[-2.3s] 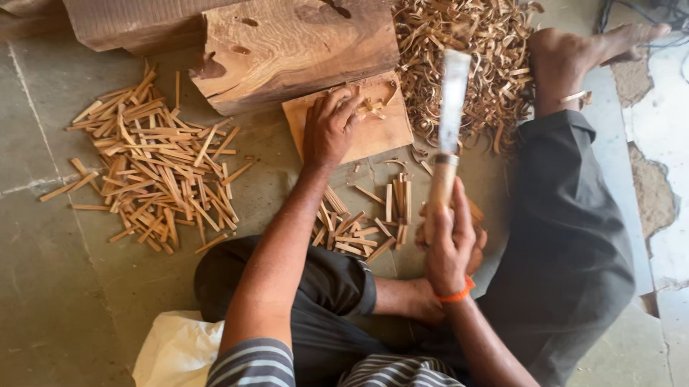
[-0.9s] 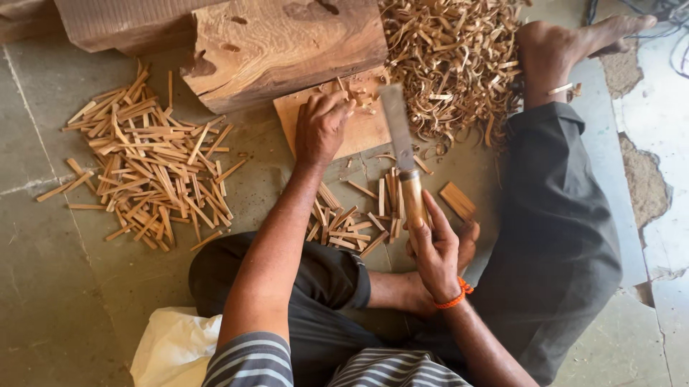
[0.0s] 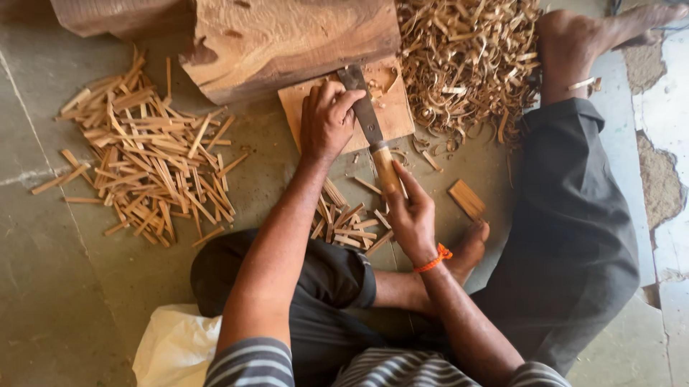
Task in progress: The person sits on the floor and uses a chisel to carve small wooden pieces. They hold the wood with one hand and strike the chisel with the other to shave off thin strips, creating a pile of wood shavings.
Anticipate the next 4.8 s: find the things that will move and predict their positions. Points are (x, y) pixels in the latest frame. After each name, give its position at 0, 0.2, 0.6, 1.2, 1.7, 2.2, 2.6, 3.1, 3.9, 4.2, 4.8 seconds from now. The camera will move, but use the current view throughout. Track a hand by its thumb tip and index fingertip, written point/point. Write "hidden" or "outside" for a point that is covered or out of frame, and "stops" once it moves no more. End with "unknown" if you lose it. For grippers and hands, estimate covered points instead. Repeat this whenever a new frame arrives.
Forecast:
wide chisel with wooden handle: (378, 146) (430, 157) (438, 183) (428, 184) (403, 177) (384, 152) (414, 190) (405, 184) (431, 171) (437, 191) (502, 185)
small bunch of curled wood shavings: (382, 86) (382, 86) (382, 86) (382, 86) (382, 86) (382, 86) (382, 86) (382, 86) (382, 86) (382, 86) (422, 76)
left hand: (352, 109)/(358, 95) (350, 95)/(345, 88) (351, 89)/(346, 77) (361, 113)/(361, 95) (363, 110)/(367, 104) (366, 106)/(366, 96) (364, 110)/(359, 105) (364, 114)/(357, 109) (231, 153)/(236, 151) (382, 116)/(374, 97) (406, 92)/(408, 91)
right hand: (390, 186)/(397, 162) (427, 206)/(439, 180) (439, 230)/(449, 205) (431, 231)/(441, 205) (414, 223)/(421, 195) (394, 195)/(400, 170) (421, 236)/(428, 208) (414, 230)/(420, 204) (437, 212)/(444, 188) (443, 231)/(447, 207) (496, 229)/(505, 204)

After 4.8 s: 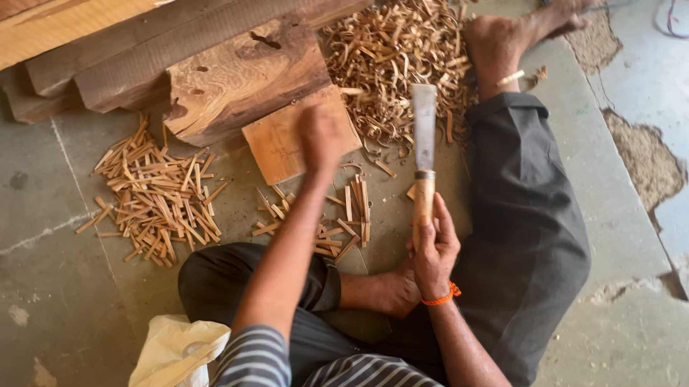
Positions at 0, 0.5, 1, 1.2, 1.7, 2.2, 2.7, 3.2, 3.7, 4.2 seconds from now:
wide chisel with wooden handle: (424, 174) (391, 178) (362, 183) (362, 181) (370, 175) (375, 179) (376, 179) (371, 185) (366, 186) (366, 189)
thin wooden strip: hidden hidden hidden hidden hidden (318, 213) (283, 118) (304, 119) (325, 133) (283, 117)
left hand: (333, 109)/(334, 107) (318, 125)/(316, 121) (297, 127)/(292, 118) (287, 135)/(279, 118) (328, 192)/(330, 188) (319, 216)/(312, 190) (295, 135)/(289, 131) (300, 131)/(293, 120) (311, 143)/(306, 139) (278, 138)/(274, 130)
right hand: (423, 218)/(435, 193) (396, 223)/(406, 197) (375, 224)/(380, 199) (379, 217)/(385, 194) (395, 203)/(393, 189) (399, 207)/(396, 193) (397, 209)/(397, 195) (388, 213)/(389, 198) (383, 215)/(385, 199) (383, 216)/(385, 201)

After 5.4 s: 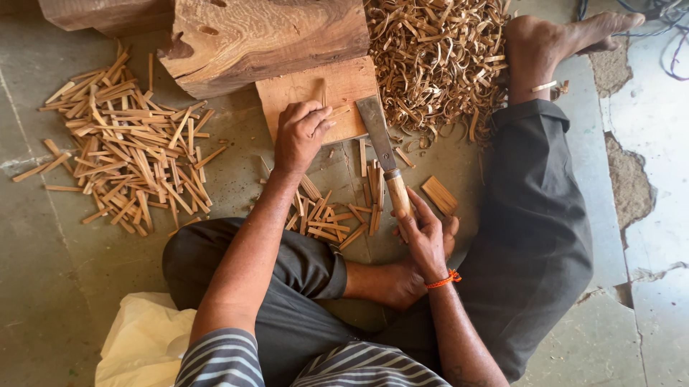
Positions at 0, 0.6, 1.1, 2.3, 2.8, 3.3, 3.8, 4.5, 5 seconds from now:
wide chisel with wooden handle: (391, 174) (391, 171) (375, 179) (365, 172) (389, 148) (391, 166) (374, 174) (362, 155) (391, 171)
left hand: (335, 124)/(328, 110) (338, 115)/(331, 108) (329, 111)/(330, 100) (325, 111)/(334, 102) (337, 109)/(329, 101) (335, 114)/(335, 101) (333, 109)/(337, 99) (334, 109)/(337, 100) (298, 93)/(295, 91)
right hand: (401, 213)/(407, 190) (400, 220)/(412, 191) (389, 225)/(397, 198) (376, 210)/(383, 182) (390, 194)/(400, 168) (400, 212)/(409, 187) (385, 218)/(393, 193) (374, 191)/(381, 168) (400, 211)/(407, 188)

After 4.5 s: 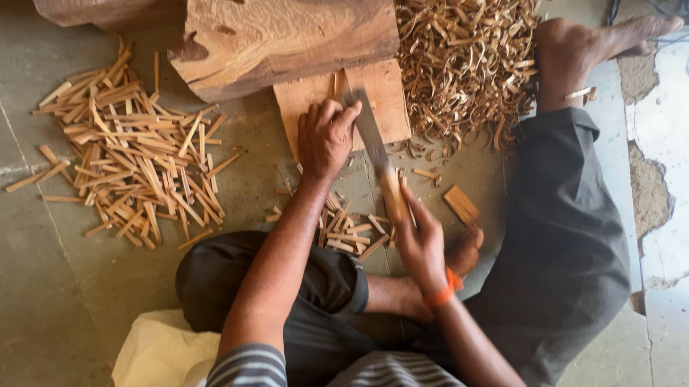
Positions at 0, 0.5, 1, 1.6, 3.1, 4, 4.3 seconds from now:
wide chisel with wooden handle: (383, 168) (412, 185) (421, 180) (434, 176) (420, 202) (408, 183) (408, 183)
thin wooden strip: hidden hidden hidden hidden (294, 137) (277, 130) (273, 128)
left hand: (353, 115)/(357, 106) (316, 99)/(312, 96) (348, 68)/(342, 71) (364, 201)/(365, 195) (281, 134)/(270, 133) (269, 134)/(257, 119) (258, 130)/(249, 116)
right hand: (396, 207)/(403, 182) (422, 228)/(428, 202) (430, 227)/(433, 200) (454, 213)/(449, 193) (426, 250)/(440, 223) (406, 232)/(425, 204) (406, 228)/(421, 201)

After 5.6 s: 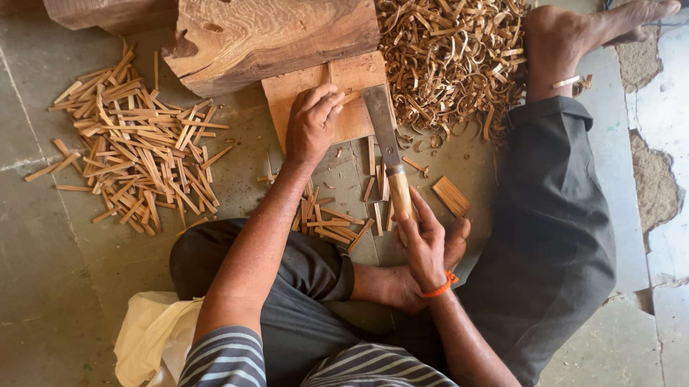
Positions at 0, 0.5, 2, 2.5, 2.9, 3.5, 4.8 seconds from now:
wide chisel with wooden handle: (394, 169) (381, 179) (403, 156) (391, 179) (380, 167) (374, 156) (399, 181)
left hand: (342, 107)/(340, 90) (340, 104)/(343, 89) (347, 114)/(341, 94) (351, 111)/(346, 96) (348, 107)/(350, 103) (349, 112)/(349, 107) (354, 108)/(354, 90)
right hand: (402, 215)/(409, 190) (392, 224)/(400, 197) (404, 204)/(416, 178) (402, 226)/(410, 198) (389, 215)/(396, 188) (385, 202)/(391, 175) (406, 227)/(417, 200)

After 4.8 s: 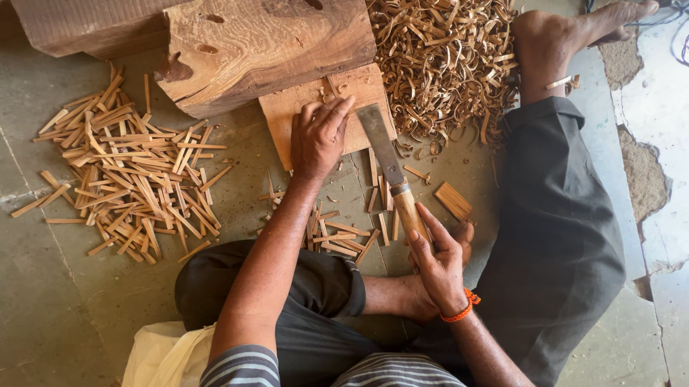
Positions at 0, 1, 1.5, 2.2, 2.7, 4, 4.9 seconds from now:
wide chisel with wooden handle: (399, 188) (390, 177) (388, 185) (367, 154) (370, 155) (378, 183) (408, 160)
left hand: (348, 117)/(348, 100) (342, 119)/(335, 101) (339, 117)/(341, 107) (339, 122)/(342, 114) (342, 117)/(336, 110) (333, 113)/(335, 103) (328, 109)/(321, 104)
right hand: (411, 234)/(418, 206) (402, 220)/(406, 191) (401, 232)/(408, 202) (380, 196)/(386, 169) (381, 202)/(388, 174) (395, 230)/(399, 200) (411, 211)/(413, 180)

